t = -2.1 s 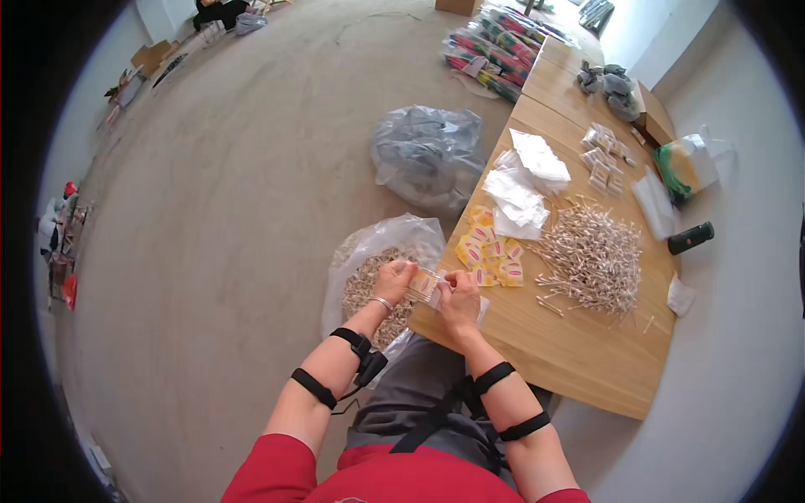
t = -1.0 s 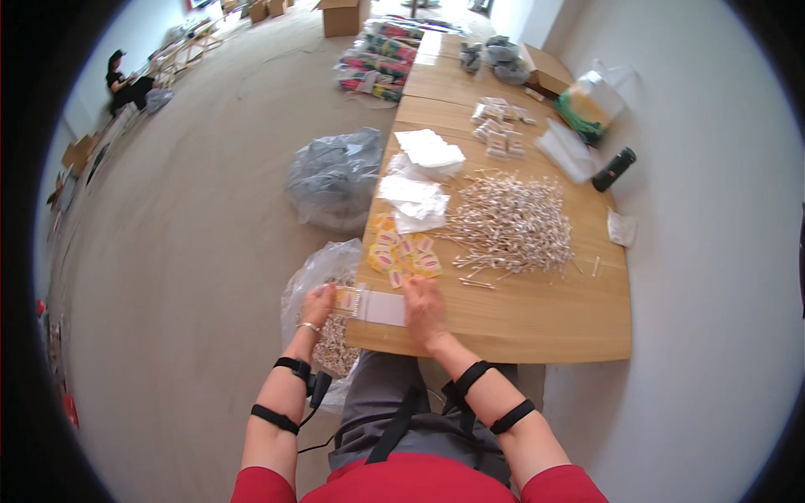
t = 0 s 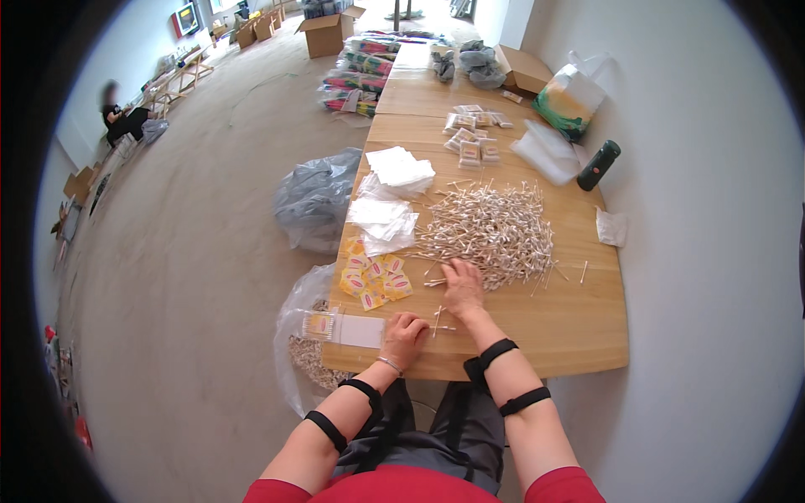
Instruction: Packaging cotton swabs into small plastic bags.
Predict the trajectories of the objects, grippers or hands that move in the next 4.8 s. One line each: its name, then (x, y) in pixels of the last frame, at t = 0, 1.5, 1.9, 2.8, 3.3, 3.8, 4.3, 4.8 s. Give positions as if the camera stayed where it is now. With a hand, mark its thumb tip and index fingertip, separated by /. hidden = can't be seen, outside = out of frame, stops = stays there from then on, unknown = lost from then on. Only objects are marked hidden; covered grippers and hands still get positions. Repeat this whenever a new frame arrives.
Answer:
left hand: (426, 330)/(425, 327) (429, 332)/(426, 327) (433, 341)/(430, 332) (428, 331)/(426, 326) (427, 331)/(427, 327) (428, 332)/(426, 318) (444, 350)/(439, 315) (450, 352)/(437, 310)
right hand: (448, 282)/(441, 267) (458, 316)/(460, 312) (462, 318)/(465, 314) (462, 320)/(463, 317) (470, 324)/(471, 321) (443, 325)/(442, 321) (458, 322)/(456, 313) (474, 316)/(475, 312)

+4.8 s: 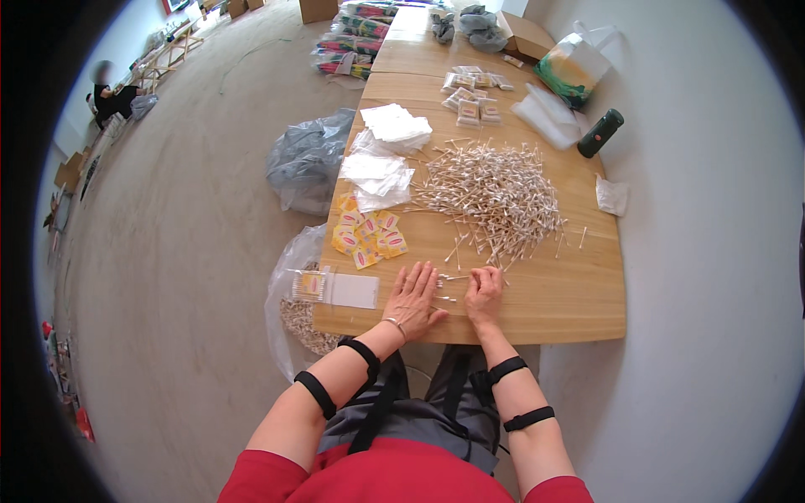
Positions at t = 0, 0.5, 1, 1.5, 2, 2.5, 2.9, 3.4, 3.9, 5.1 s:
small bunch of cotton swabs: (443, 287) (420, 285) (417, 281) (422, 291) (413, 291) (413, 297) (413, 295) (409, 295) (409, 298) (407, 290)
left hand: (447, 313)/(434, 269) (399, 283)/(400, 261) (394, 271)/(398, 257) (394, 274)/(397, 257) (386, 265)/(393, 252) (385, 270)/(394, 257) (389, 271)/(396, 257) (387, 270)/(393, 258) (402, 272)/(407, 267) (403, 307)/(398, 284)
right hand: (472, 277)/(473, 273) (424, 299)/(443, 265) (414, 299)/(430, 261) (449, 281)/(457, 264) (425, 293)/(424, 270) (431, 288)/(441, 260) (422, 289)/(430, 264) (421, 288)/(422, 284) (414, 284)/(416, 280) (421, 285)/(420, 280)

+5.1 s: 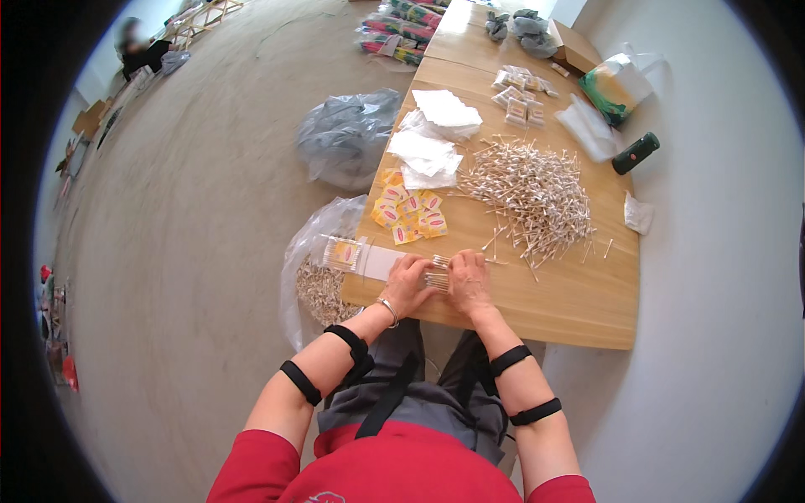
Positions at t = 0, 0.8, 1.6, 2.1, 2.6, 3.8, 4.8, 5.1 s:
left hand: (432, 290)/(430, 265) (411, 254)/(413, 258) (318, 273)/(317, 272) (436, 278)/(432, 244) (448, 294)/(448, 263) (451, 277)/(450, 255) (386, 265)/(384, 243) (426, 256)/(429, 242)
right hand: (452, 270)/(452, 265) (429, 281)/(439, 250) (447, 286)/(460, 254) (464, 280)/(473, 259) (489, 252)/(493, 254) (493, 268)/(498, 265) (468, 265)/(468, 253) (459, 266)/(460, 253)

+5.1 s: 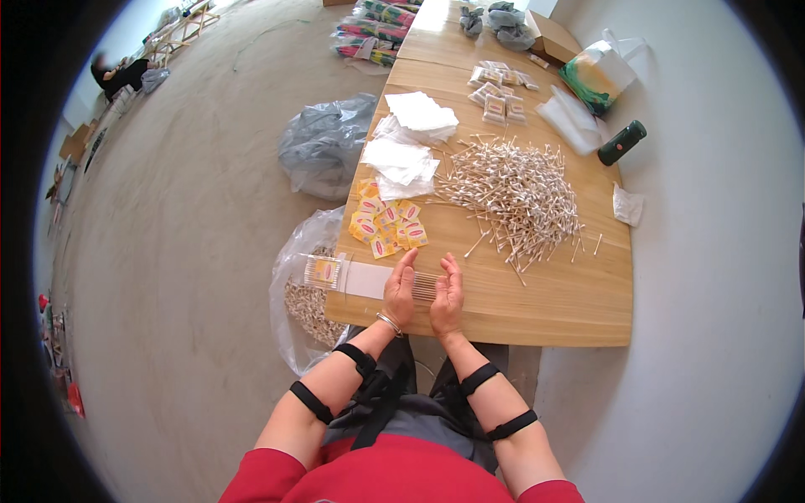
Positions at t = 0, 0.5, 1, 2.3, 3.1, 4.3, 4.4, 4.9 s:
left hand: (409, 267)/(413, 251) (409, 266)/(411, 249) (402, 263)/(406, 246) (411, 314)/(414, 288) (427, 331)/(421, 289) (434, 318)/(419, 278) (434, 316)/(419, 278) (434, 307)/(418, 269)
right hand: (444, 275)/(445, 261) (471, 250)/(478, 249) (451, 267)/(451, 259) (405, 311)/(439, 265) (412, 304)/(438, 264) (417, 307)/(438, 265) (417, 307)/(438, 265) (410, 309)/(437, 264)

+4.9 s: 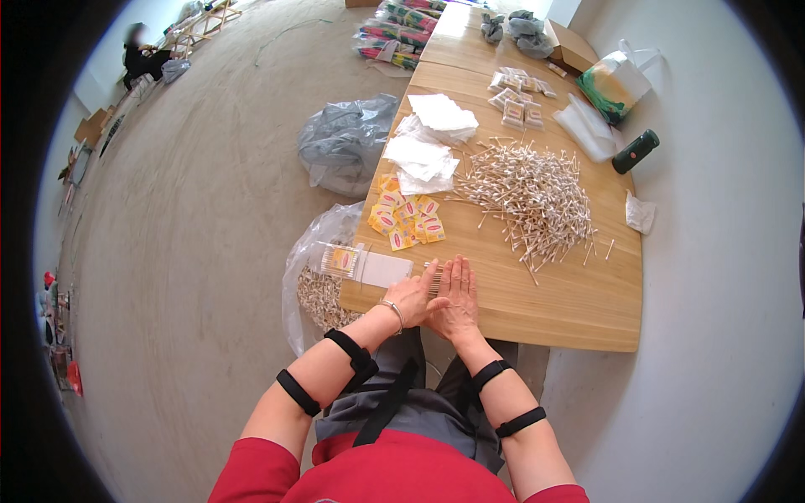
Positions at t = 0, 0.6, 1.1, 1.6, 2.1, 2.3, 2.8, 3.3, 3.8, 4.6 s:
small bunch of cotton swabs: (438, 279) (433, 282) (434, 287) (430, 281) (433, 277) (429, 279) (425, 281) (391, 271) (377, 270) (363, 268)
left hand: (447, 302)/(433, 264) (453, 256)/(448, 243) (473, 230)/(466, 228) (427, 256)/(427, 254) (419, 264)/(424, 250) (415, 262)/(422, 248) (411, 259)/(423, 251) (375, 250)/(388, 240) (365, 253)/(376, 241) (340, 250)/(341, 242)
right hand: (423, 304)/(452, 260) (412, 304)/(452, 261) (407, 312)/(449, 265) (409, 304)/(449, 262) stops

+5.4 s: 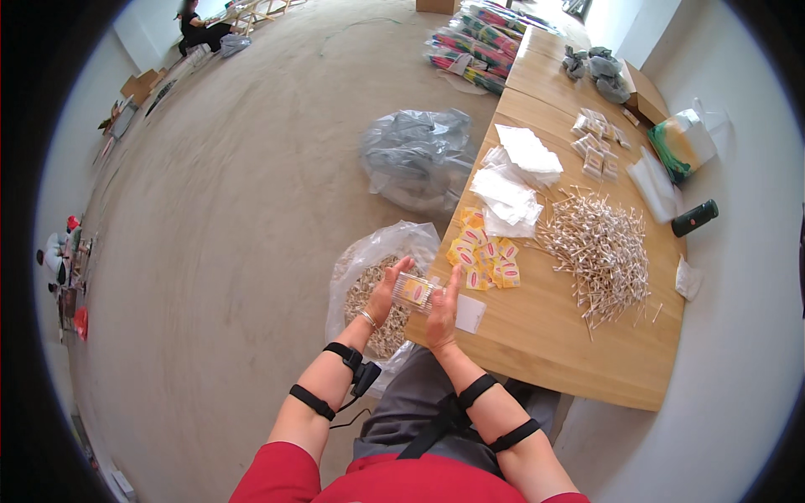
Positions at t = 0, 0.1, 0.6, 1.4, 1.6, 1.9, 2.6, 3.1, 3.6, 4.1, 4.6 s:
small bunch of cotton swabs: hidden hidden hidden (570, 297) (539, 292) (526, 304) (526, 304) (526, 304) (521, 300) (526, 304) (516, 309)
left hand: (387, 266)/(406, 259) (387, 267)/(408, 260) (393, 266)/(410, 262) (507, 332)/(516, 313) (509, 331)/(518, 313) (512, 333)/(521, 316) (513, 334)/(521, 316) (514, 335)/(521, 317) (511, 328)/(519, 308) (508, 319)/(516, 292) (500, 325)/(504, 318)
right hand: (438, 290)/(456, 267) (431, 289)/(449, 265) (402, 284)/(423, 260) (558, 308)/(577, 295) (529, 309)/(541, 293) (546, 257)/(554, 237) (547, 236)/(553, 218) (553, 244)/(552, 239) (526, 325)/(535, 305) (531, 326)/(542, 311) (530, 321)/(531, 317)

